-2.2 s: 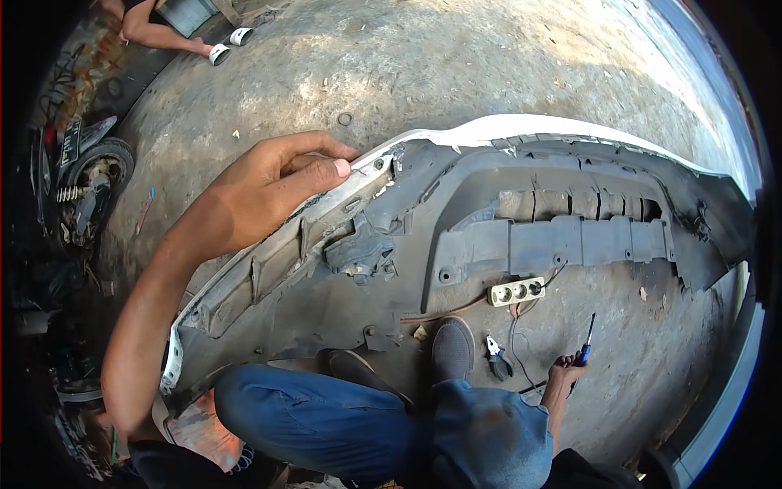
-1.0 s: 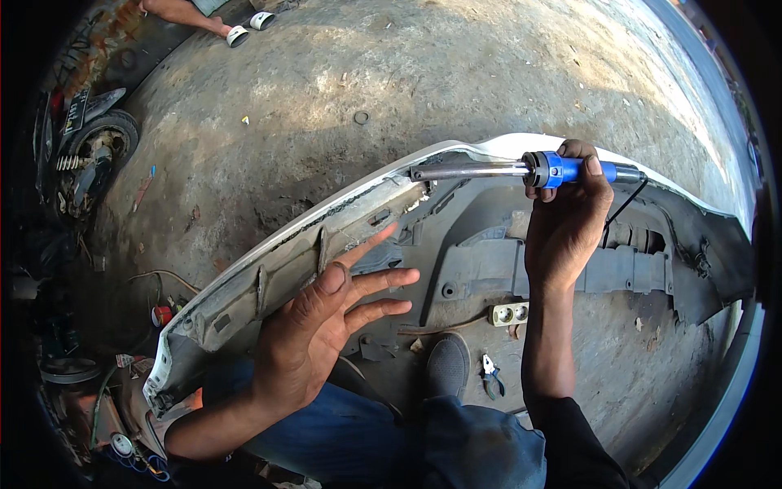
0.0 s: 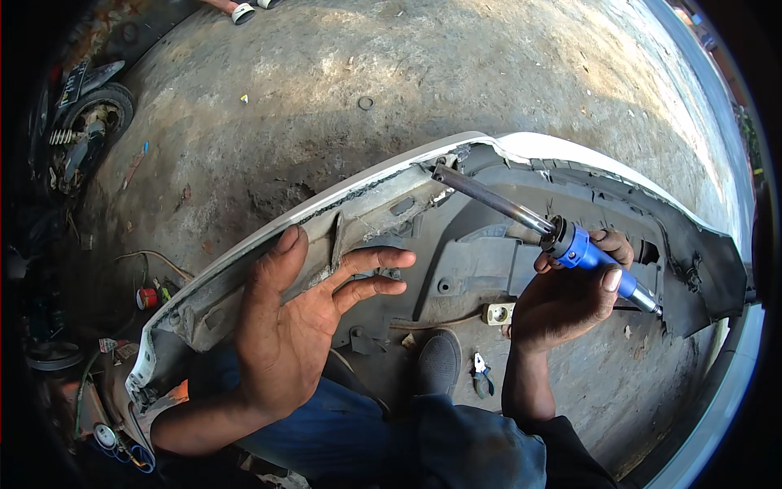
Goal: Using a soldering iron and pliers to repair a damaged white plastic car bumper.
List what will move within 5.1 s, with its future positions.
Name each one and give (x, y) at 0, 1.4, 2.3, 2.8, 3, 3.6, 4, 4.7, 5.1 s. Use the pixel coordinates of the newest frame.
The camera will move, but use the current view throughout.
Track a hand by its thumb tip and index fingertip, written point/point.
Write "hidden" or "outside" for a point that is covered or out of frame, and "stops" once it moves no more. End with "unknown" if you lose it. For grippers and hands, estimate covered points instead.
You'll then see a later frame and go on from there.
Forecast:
blue-handled soldering iron: (567, 242) (514, 303) (511, 305) stops
right hand: (620, 277)/(600, 236) (505, 365)/(513, 343) (494, 366)/(508, 354) (491, 371)/(503, 363) (494, 376)/(501, 365) (490, 375)/(498, 361) (486, 381)/(498, 365) stops

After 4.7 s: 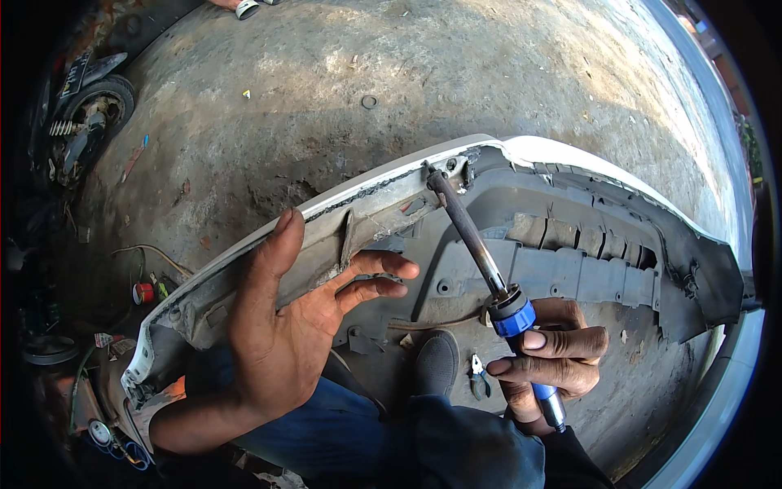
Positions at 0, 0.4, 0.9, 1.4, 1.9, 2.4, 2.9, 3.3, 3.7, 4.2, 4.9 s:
blue-handled soldering iron: (510, 312) (509, 309) (507, 308) (512, 310) (511, 312) (615, 284) (594, 317) (567, 374) (551, 374) (580, 369) (580, 369)
left hand: (268, 218)/(377, 207) (267, 219)/(376, 209) (267, 220)/(372, 209) (268, 215)/(376, 209) (269, 218)/(375, 211) (364, 280)/(390, 246) (365, 229)/(375, 196) (434, 189)/(459, 173) (437, 169)/(452, 162) (462, 148)/(489, 97) (385, 340)/(418, 339)
right hand: (488, 384)/(498, 371) (488, 383)/(497, 369) (486, 383)/(495, 367) (489, 388)/(498, 372) (490, 392)/(499, 371) (620, 339)/(621, 317) (606, 334)/(599, 320) (575, 387)/(564, 380) (557, 395)/(547, 382) (565, 311)/(546, 304) (452, 339)/(415, 311)

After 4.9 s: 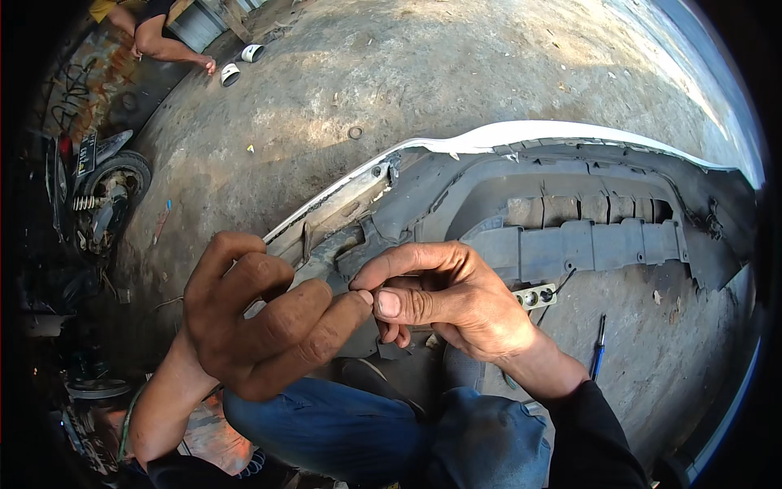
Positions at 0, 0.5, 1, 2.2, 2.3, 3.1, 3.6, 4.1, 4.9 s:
left hand: (341, 310)/(352, 301) (285, 226)/(317, 198) (307, 183)/(332, 142) (307, 183)/(345, 136) (306, 183)/(344, 137) (307, 191)/(346, 138) (308, 186)/(344, 136) (307, 190)/(348, 144) (313, 195)/(360, 139)
right hand: (383, 301)/(359, 285) (390, 210)/(398, 166) (381, 183)/(395, 138) (379, 181)/(386, 137) (380, 182)/(379, 139) (383, 187)/(389, 171) (384, 185)/(393, 171) (398, 177)/(404, 162) (387, 188)/(395, 172)

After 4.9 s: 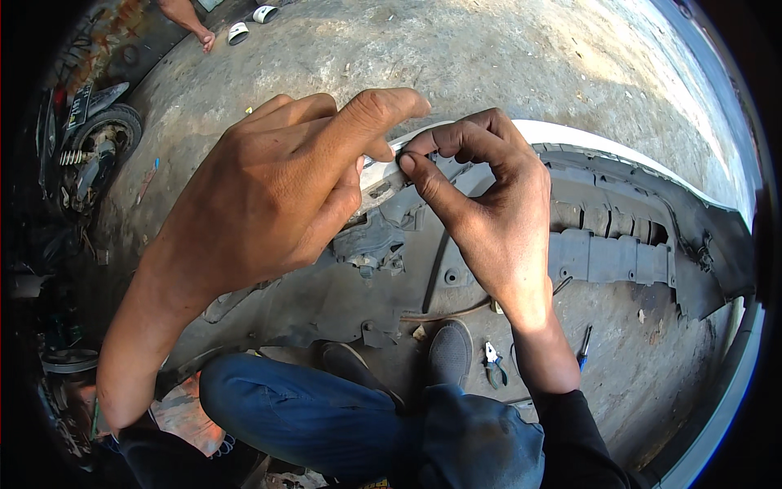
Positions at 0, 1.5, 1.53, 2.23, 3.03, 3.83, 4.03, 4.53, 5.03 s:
blue-handled soldering iron: (583, 353) (583, 353) (583, 353) (579, 363) (575, 355) (679, 202) (683, 181) (685, 307) (651, 333)
left hand: (338, 164)/(408, 106) (342, 176)/(404, 108) (342, 178)/(403, 111) (409, 156)/(449, 92) (356, 173)/(392, 90) (354, 344)/(381, 343) (445, 269)/(449, 300) (493, 324)/(490, 334) (482, 375)/(499, 367)
right hand: (418, 168)/(429, 152) (413, 174)/(428, 170) (415, 173)/(429, 171) (578, 376)/(574, 376) (577, 372)/(570, 366) (703, 226)/(677, 235) (714, 218)/(690, 232) (692, 355)/(689, 324) (660, 369)/(655, 347)

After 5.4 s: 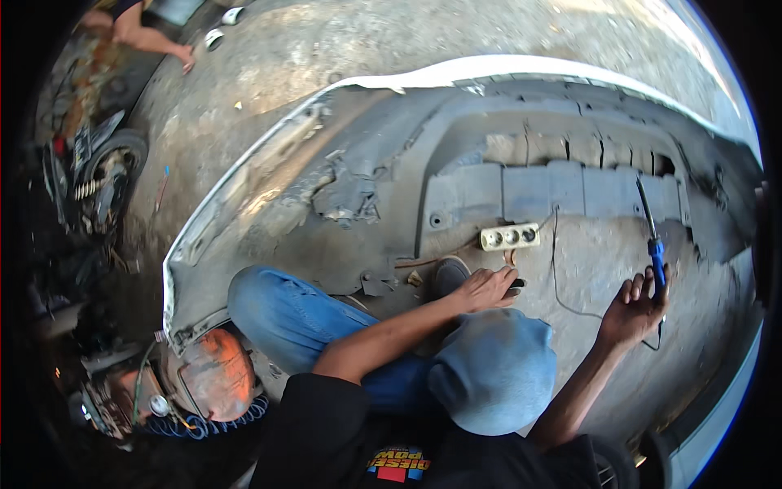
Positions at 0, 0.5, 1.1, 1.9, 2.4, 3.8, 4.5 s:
blue-handled soldering iron: (655, 248) (686, 140) (700, 103) (562, 37) (570, 32) (556, 5) (554, 7)
pliers with teal and beige handles: (516, 286) (367, 244) (283, 310) (295, 304) (313, 234) (346, 166) (344, 155)
left hand: (503, 301)/(514, 275) (340, 256)/(356, 221) (225, 346)/(265, 299) (289, 357)/(284, 318) (323, 262)/(339, 215) (346, 147)/(397, 132) (339, 137)/(395, 127)
right hand: (667, 291)/(665, 262) (718, 212)/(705, 163) (749, 232)/(730, 143) (651, 103)/(612, 53) (648, 86)/(610, 46) (632, 43)/(594, 13) (634, 48)/(592, 13)

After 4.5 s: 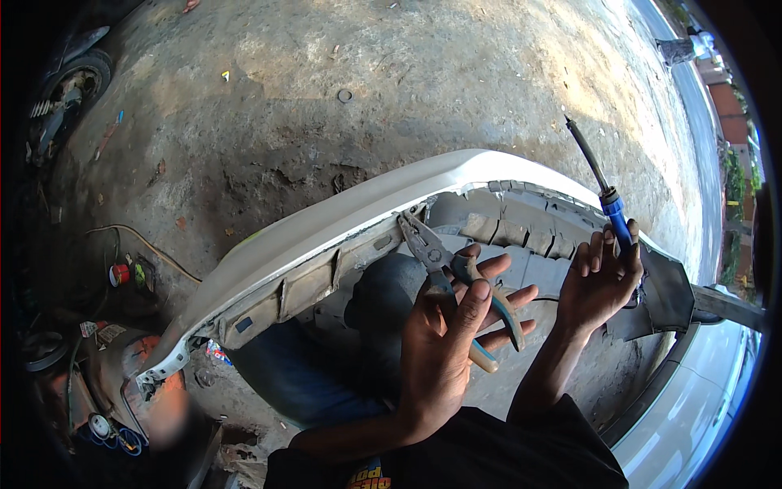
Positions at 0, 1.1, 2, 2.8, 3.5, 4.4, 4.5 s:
blue-handled soldering iron: (611, 203) (612, 201) (572, 212) (518, 183) (515, 179) (517, 182) (519, 183)
left hand: (483, 284)/(484, 256) (475, 288)/(501, 308) (474, 285)/(480, 252) stops
right hand: (638, 254)/(628, 216) (645, 246)/(632, 212) (639, 214)/(604, 208) (593, 155)/(547, 166) (581, 152)/(539, 158) (585, 157)/(541, 160) (587, 158)/(541, 160)

